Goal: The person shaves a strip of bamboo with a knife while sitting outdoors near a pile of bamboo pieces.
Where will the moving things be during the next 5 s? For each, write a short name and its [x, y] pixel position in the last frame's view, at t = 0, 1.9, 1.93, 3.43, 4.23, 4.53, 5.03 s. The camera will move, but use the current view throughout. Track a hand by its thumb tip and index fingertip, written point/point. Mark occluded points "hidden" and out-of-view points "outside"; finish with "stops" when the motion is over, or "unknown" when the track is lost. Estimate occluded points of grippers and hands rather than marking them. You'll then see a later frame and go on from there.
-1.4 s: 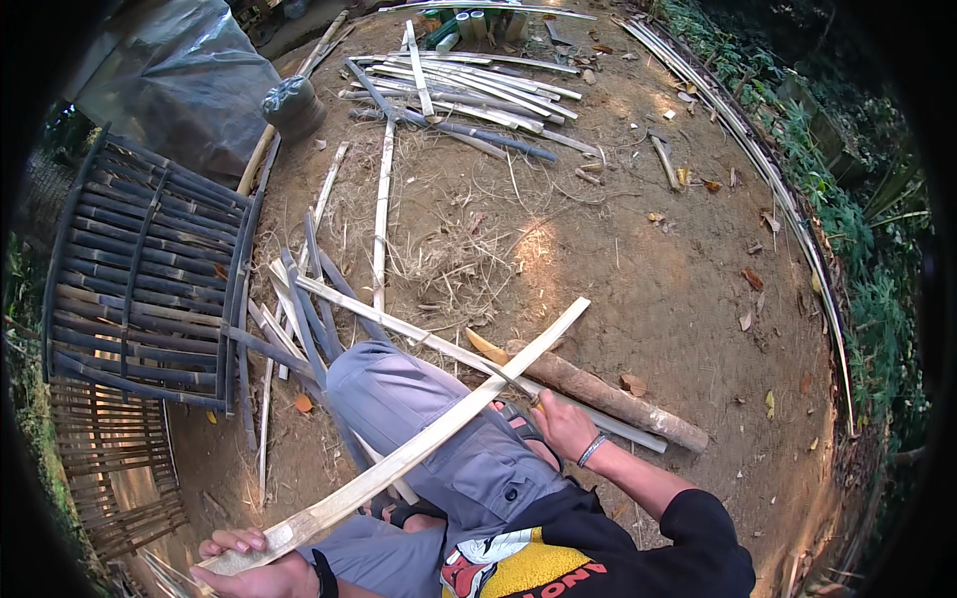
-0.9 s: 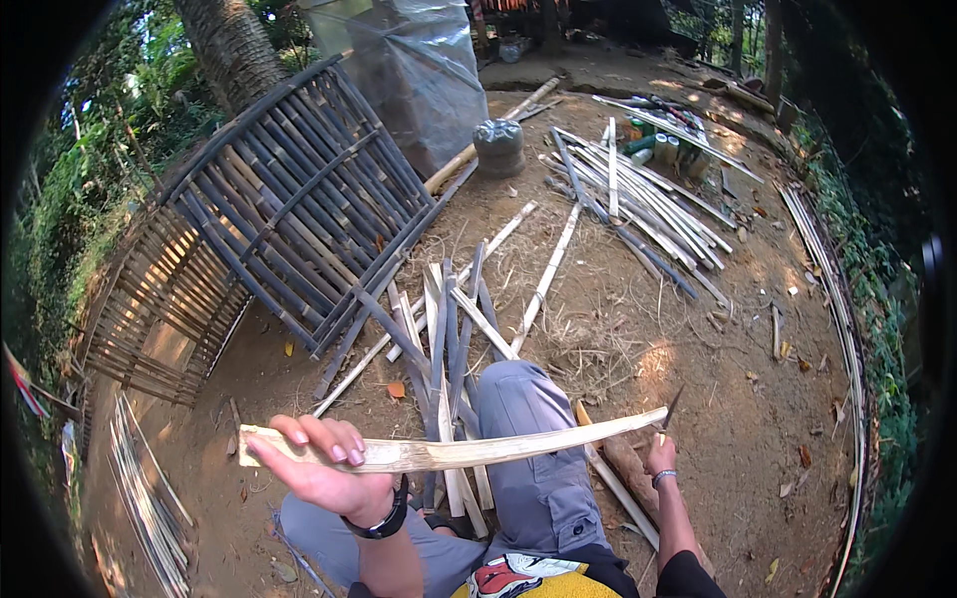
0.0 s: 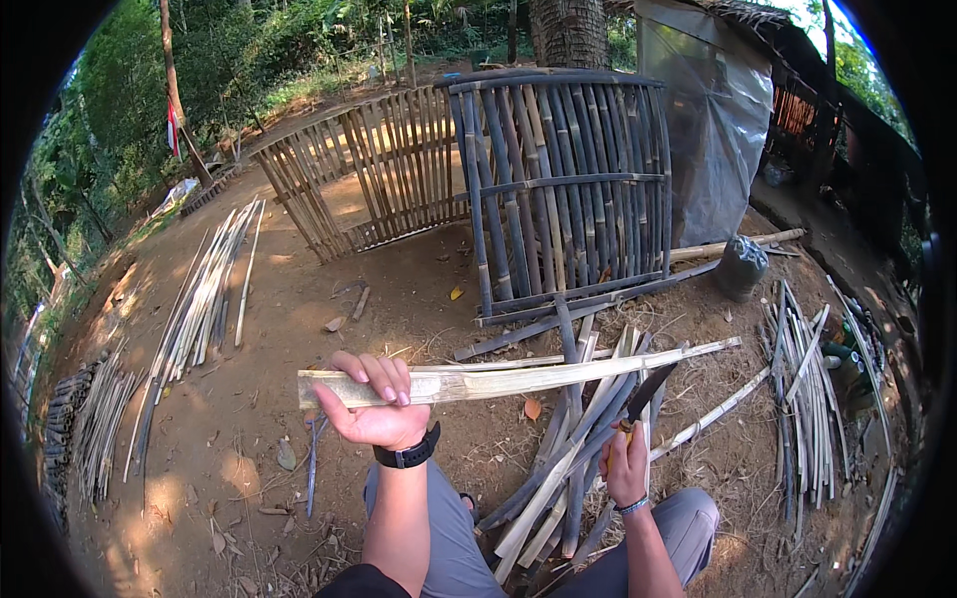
long pale bamboo strip: [501, 383] [574, 464] [574, 465] [593, 473] [572, 476] [542, 496] [491, 515]
knife with dark blade: [643, 396] [543, 477] [536, 472] [592, 469] [556, 476] [530, 488] [503, 503]
left hand: [307, 384]/[358, 379] [446, 495]/[481, 492] [448, 496]/[480, 492] [435, 481]/[476, 486] [384, 479]/[437, 487] [302, 497]/[352, 514] [178, 510]/[240, 527]
right hand: [619, 432]/[615, 431] [543, 520]/[563, 522] [534, 526]/[554, 528] [583, 500]/[596, 505] [549, 517]/[565, 519] [533, 538]/[547, 537] [511, 551]/[524, 548]

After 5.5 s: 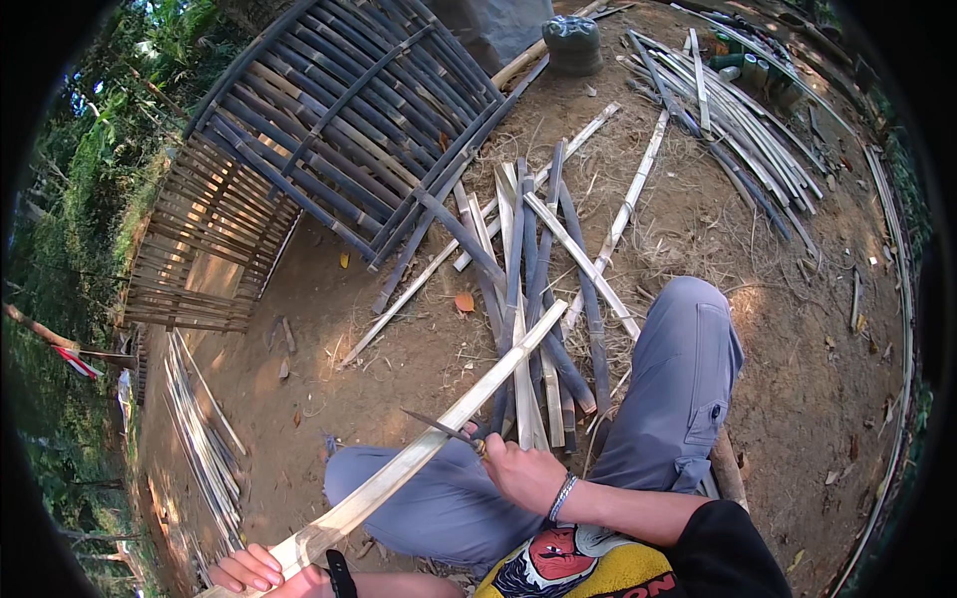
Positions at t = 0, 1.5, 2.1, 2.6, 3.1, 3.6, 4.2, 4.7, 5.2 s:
long pale bamboo strip: [407, 462] [407, 456] [397, 443] [386, 418] [405, 439] [408, 451] [407, 450] [417, 420] [419, 377]
knife with dark blade: [452, 432] [494, 392] [496, 378] [490, 363] [467, 410] [471, 412] [508, 373] [499, 370] [545, 320]
left hand: outside/[237, 589] outside/[238, 573] [195, 590]/[220, 549] [169, 540]/[195, 499] outside/[235, 565] outside/[253, 584] outside/[252, 588] outside/[232, 578] [155, 542]/[185, 514]
right hand: [493, 458]/[504, 450] [512, 425]/[525, 415] [516, 411]/[528, 404] [510, 402]/[514, 392] [503, 434]/[516, 425] [501, 449]/[515, 434] [518, 413]/[533, 400] [515, 397]/[529, 389] [560, 357]/[567, 353]

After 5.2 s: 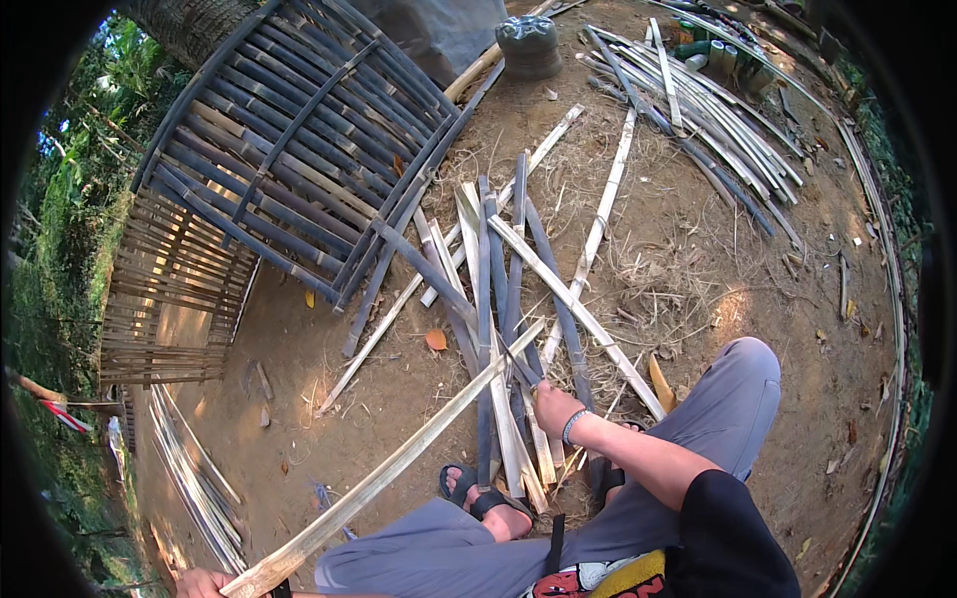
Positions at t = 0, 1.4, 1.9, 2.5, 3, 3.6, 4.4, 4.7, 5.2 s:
long pale bamboo strip: [389, 469] [405, 458] [414, 454] [389, 458] [366, 482] [372, 477] [369, 456] [379, 446] [381, 434]
knife with dark blade: [517, 366] [518, 365] [521, 358] [505, 360] [456, 416] [484, 400] [513, 366] [523, 356] [530, 343]
left hand: outside outside outside outside outside/[194, 597] outside [161, 586]/[181, 552] [164, 570]/[184, 543] [174, 554]/[198, 536]
right hand: [537, 403]/[544, 397] [539, 387]/[543, 385] [537, 378]/[540, 373] [520, 384]/[527, 376] [497, 441]/[500, 434] [518, 419]/[523, 412] [532, 396]/[533, 391] [535, 386]/[539, 377] [542, 366]/[547, 362]

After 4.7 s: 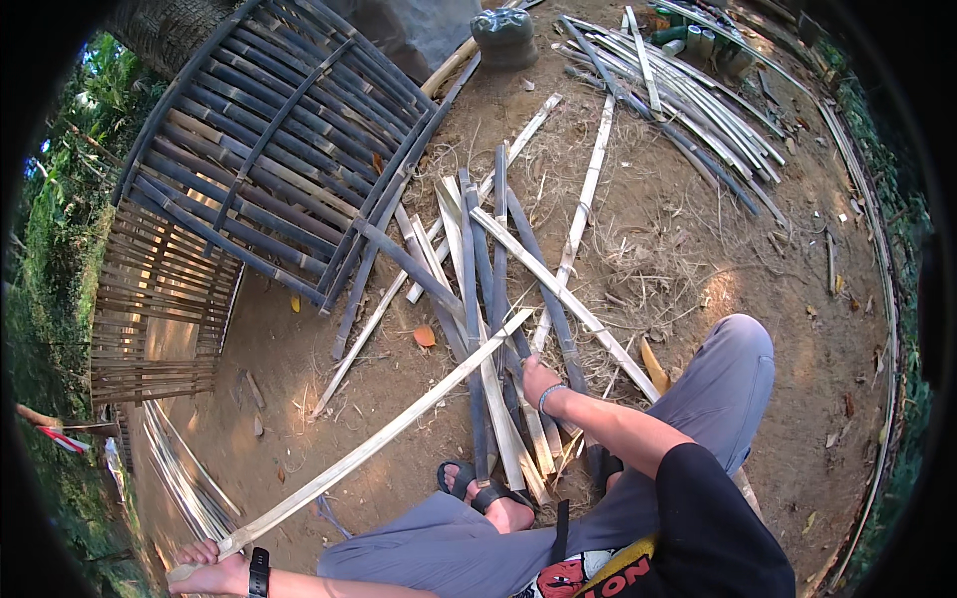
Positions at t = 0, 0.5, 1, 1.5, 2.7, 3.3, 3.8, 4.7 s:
long pale bamboo strip: [374, 444] [376, 432] [372, 433] [371, 435] [361, 445] [361, 447] [362, 437] [343, 452]
knife with dark blade: [514, 345] [521, 331] [503, 334] [447, 399] [459, 383] [471, 371] [455, 376] [349, 469]
left hand: [167, 587]/[184, 557] [176, 569]/[198, 549] [177, 565]/[201, 550] [176, 566]/[201, 549] [183, 570]/[207, 550] [182, 572]/[206, 551] [180, 557]/[207, 541] [173, 570]/[198, 555]
right hand: [529, 375]/[532, 365] [535, 354]/[539, 350] [523, 354]/[523, 349] [484, 429]/[484, 417] [490, 394]/[492, 390] [502, 382]/[504, 376] [480, 392]/[481, 386] [418, 486]/[416, 478]

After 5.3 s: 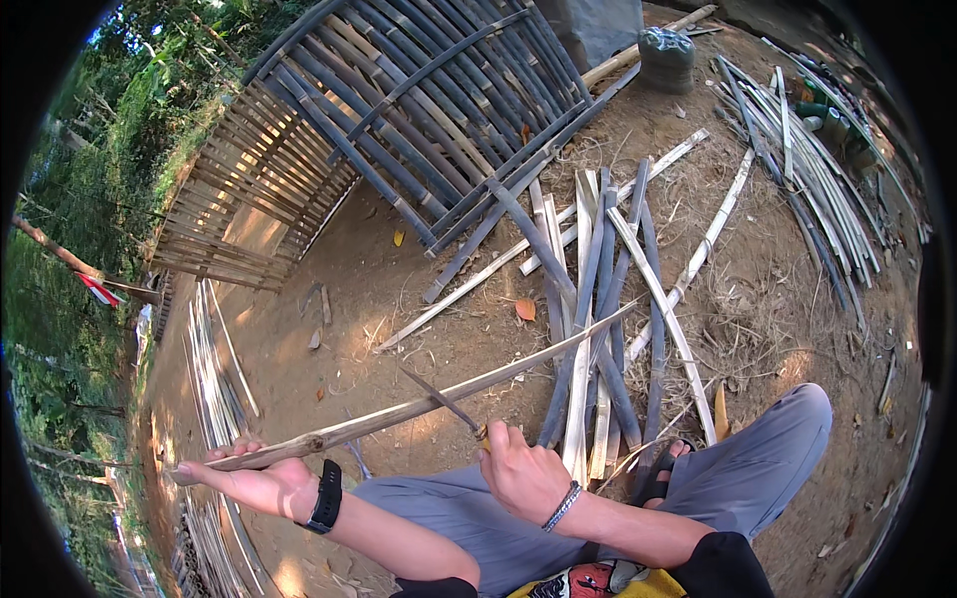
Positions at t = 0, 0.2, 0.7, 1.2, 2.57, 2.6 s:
long pale bamboo strip: [411, 408] [406, 422] [423, 426] [427, 430] [454, 400] [454, 400]
knife with dark blade: [450, 405] [422, 421] [534, 385] [533, 386] [555, 365] [541, 371]
left hand: [178, 469]/[209, 456] [177, 490]/[207, 470] [182, 503]/[216, 485] [183, 517]/[220, 495] [177, 485]/[218, 477] [177, 488]/[220, 481]
right hand: [484, 459]/[498, 436] [483, 475]/[494, 442] [553, 420]/[569, 409] [560, 434]/[568, 393] [579, 401]/[584, 374] [568, 408]/[573, 379]

